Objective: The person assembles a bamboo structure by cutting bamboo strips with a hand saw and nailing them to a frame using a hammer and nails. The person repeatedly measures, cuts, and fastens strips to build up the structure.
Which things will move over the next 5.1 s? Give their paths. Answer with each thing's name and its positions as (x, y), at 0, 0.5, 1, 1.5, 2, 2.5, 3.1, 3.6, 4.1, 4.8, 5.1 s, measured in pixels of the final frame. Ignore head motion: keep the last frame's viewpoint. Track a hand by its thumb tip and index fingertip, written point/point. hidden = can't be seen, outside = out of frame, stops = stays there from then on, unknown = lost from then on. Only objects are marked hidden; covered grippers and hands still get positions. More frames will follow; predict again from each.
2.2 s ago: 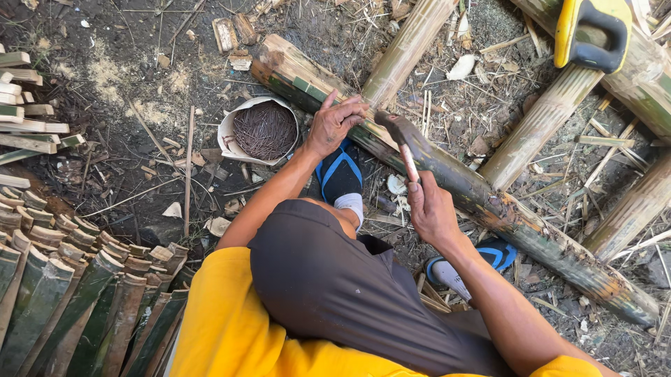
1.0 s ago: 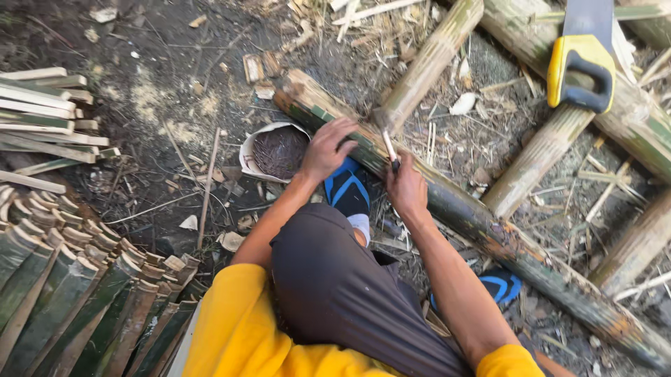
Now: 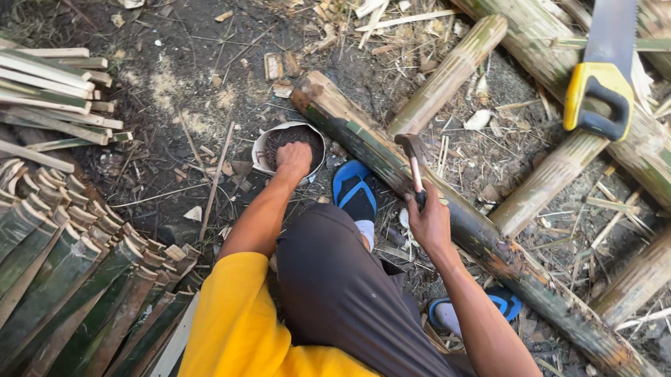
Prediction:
claw hammer with pink and black handle: (417, 180) (417, 178) (411, 177) (399, 166) (385, 163) (404, 157) (581, 244) (553, 244) (556, 247) (560, 175) (546, 185)
short bamboo strip: (390, 160) (390, 160) (385, 150) (379, 147) (373, 146) (383, 147) (442, 171) (436, 188) (435, 191) (429, 194) (428, 196)
left hand: (303, 154)/(302, 156) (318, 138)/(315, 135) (357, 124)/(362, 121) (359, 127)/(361, 122) (355, 129)/(357, 123) (361, 130)/(365, 121) (457, 181)/(468, 179) (461, 196)/(456, 194) (462, 197)/(457, 198) (455, 198)/(451, 202) (455, 198)/(452, 201)
right hand: (408, 196)/(422, 181) (409, 197)/(418, 186) (409, 192)/(413, 185) (401, 180)/(402, 164) (388, 175)/(393, 163) (405, 174)/(408, 171) (572, 253)/(556, 248) (548, 253)/(533, 249) (553, 252)/(543, 254) (556, 182)/(549, 176) (546, 187)/(537, 182)

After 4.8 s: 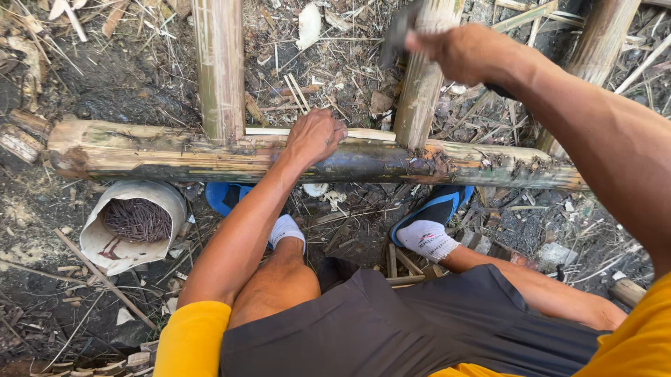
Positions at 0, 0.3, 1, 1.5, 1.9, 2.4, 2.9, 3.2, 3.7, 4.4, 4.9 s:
claw hammer with pink and black handle: (425, 44) (416, 67) (436, 31) (417, 93) (428, 47) (411, 111) (389, 86) (300, 125) (305, 116) (319, 44) (327, 66)
left hand: (340, 131)/(340, 136) (340, 131)/(340, 134) (340, 133)/(340, 135) (337, 133)/(339, 134) (334, 133)/(335, 135) (335, 134)/(332, 140) (340, 160)/(332, 129) (337, 187)/(319, 140) (337, 187)/(321, 134) (339, 186)/(326, 125) (340, 189)/(327, 126)
right hand: (422, 61)/(416, 49) (414, 74)/(407, 65) (451, 70)/(426, 51) (418, 93)/(398, 79) (421, 68)/(417, 55) (407, 111)/(391, 94) (404, 111)/(387, 77) (323, 142)/(298, 116) (315, 124)/(300, 98) (318, 56)/(320, 52) (333, 68)/(330, 59)

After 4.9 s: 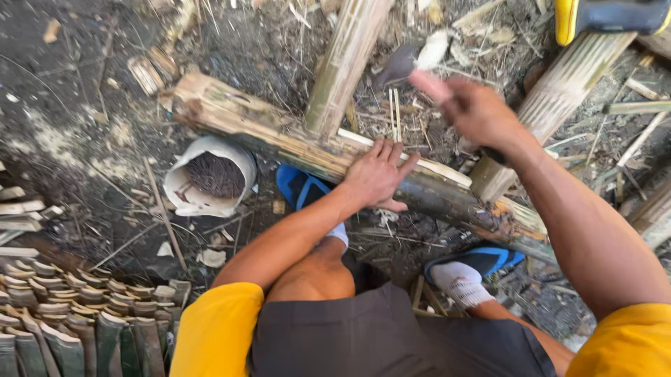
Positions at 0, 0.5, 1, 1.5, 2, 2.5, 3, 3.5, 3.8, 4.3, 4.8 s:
claw hammer with pink and black handle: (440, 94) (492, 59) (412, 121) (450, 108) (467, 140) (502, 115) (516, 101) (471, 129) (467, 134) (502, 132) (585, 176)
left hand: (403, 212)/(414, 150) (404, 211)/(414, 150) (404, 208)/(413, 146) (394, 206)/(393, 142) (388, 205)/(379, 140) (388, 204)/(378, 141) (387, 205)/(377, 142) (387, 203)/(378, 138) (388, 203)/(380, 138) (386, 199)/(378, 137) (391, 195)/(388, 133)
right hand: (446, 100)/(445, 88) (477, 57)/(478, 56) (414, 132)/(413, 113) (450, 122)/(450, 105) (471, 131)/(475, 129) (496, 113)/(494, 126) (494, 122)/(490, 132) (474, 133)/(480, 140) (467, 136)/(477, 148) (493, 126)/(492, 142) (583, 152)/(561, 176)

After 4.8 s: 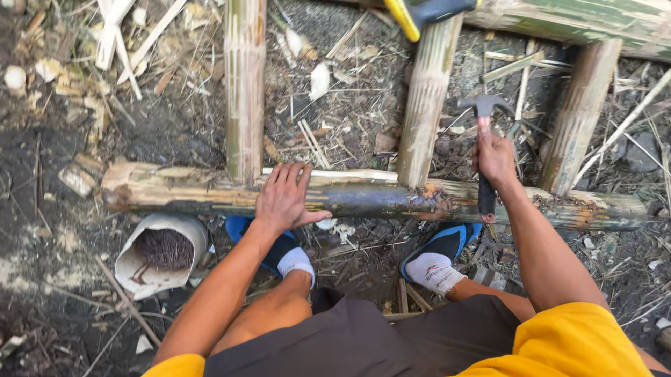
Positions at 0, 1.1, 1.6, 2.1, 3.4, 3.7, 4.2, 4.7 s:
claw hammer with pink and black handle: (485, 147) (467, 131) stops
hand saw with yellow handle: (430, 13) (523, 29) (486, 43) stops
short bamboo strip: (330, 174) (328, 158) stops
long green bamboo strip: hidden outside (369, 52) (275, 82) (262, 72) (249, 55) (254, 9) (255, 4)
thick green bamboo pole: (503, 13) (503, 13) (503, 13) (503, 13) (503, 13) outside outside outside
left hand: (330, 217)/(307, 164) outside (350, 137)/(345, 101) unknown
right hand: (478, 128)/(473, 153) (491, 87)/(517, 80) (364, 100)/(366, 93) (269, 110)/(264, 94) (261, 145)/(267, 136) outside outside outside

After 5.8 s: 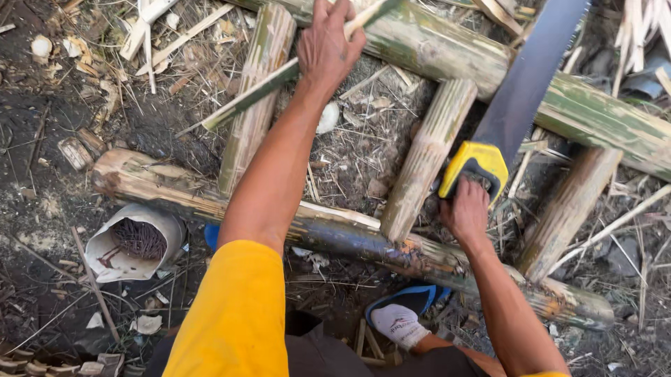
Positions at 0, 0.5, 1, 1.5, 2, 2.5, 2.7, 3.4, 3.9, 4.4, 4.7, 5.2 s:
hand saw with yellow handle: (514, 105) (458, 99) (400, 108) (404, 92) (406, 117) (401, 110) (380, 64) (401, 87) (375, 40) (375, 34) (421, 139) (422, 141)
long green bamboo strip: (304, 63) (310, 55) (307, 56) (306, 52) (316, 48) (322, 41) (317, 44) (312, 44) (321, 43) (321, 45) (317, 50) (315, 47)
left hand: (356, 33)/(345, 20) (349, 33)/(335, 27) (348, 28)/(336, 24) (344, 25)/(330, 20) (344, 24)/(325, 35) (343, 21)/(325, 39) (344, 21)/(325, 36) (346, 14)/(336, 19) (350, 16)/(340, 17) (355, 16)/(345, 19) (350, 19)/(342, 19) (351, 21)/(341, 22)
right hand: (448, 203)/(462, 183) (458, 189)/(468, 187) (432, 180)/(434, 175) (428, 169)/(432, 163) (450, 211)/(448, 206) (436, 198)/(437, 189) (414, 146)/(417, 144) (437, 169)/(437, 162) (413, 131)/(418, 124) (407, 120)/(413, 114) (454, 211)/(456, 197) (456, 221)/(458, 211)

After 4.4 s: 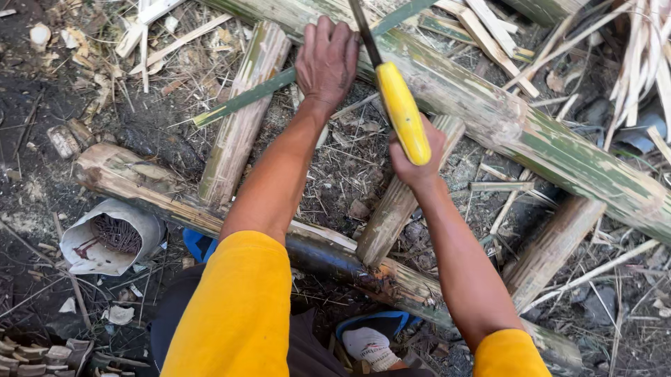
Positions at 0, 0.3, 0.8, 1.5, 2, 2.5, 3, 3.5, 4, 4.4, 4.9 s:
hand saw with yellow handle: (375, 58) (412, 166) (413, 168) (463, 161) (410, 163) (397, 147) (394, 147) (394, 149) (391, 148) (387, 92) (373, 146)
long green bamboo strip: (320, 61) (315, 65) (315, 62) (281, 80) (287, 53) (288, 60) (289, 59) (288, 61) (282, 64) (282, 54) (326, 39)
left hand: (357, 37)/(346, 38) (353, 39)/(344, 37) (353, 40)/(343, 40) (331, 52)/(324, 44) (256, 54)/(262, 55) (348, 24)/(337, 18) (346, 28)/(341, 30) (344, 28)/(338, 31) (341, 26)/(335, 29) (334, 26)/(328, 16) (323, 56)/(316, 33)
right hand: (397, 148)/(403, 143) (432, 247)/(436, 232) (433, 256)/(438, 246) (463, 250)/(464, 245) (421, 255)/(426, 241) (414, 247)/(418, 241) (415, 251)/(416, 243) (415, 243)/(416, 228) (414, 246)/(417, 233) (402, 185)/(408, 172) (395, 238)/(399, 230)

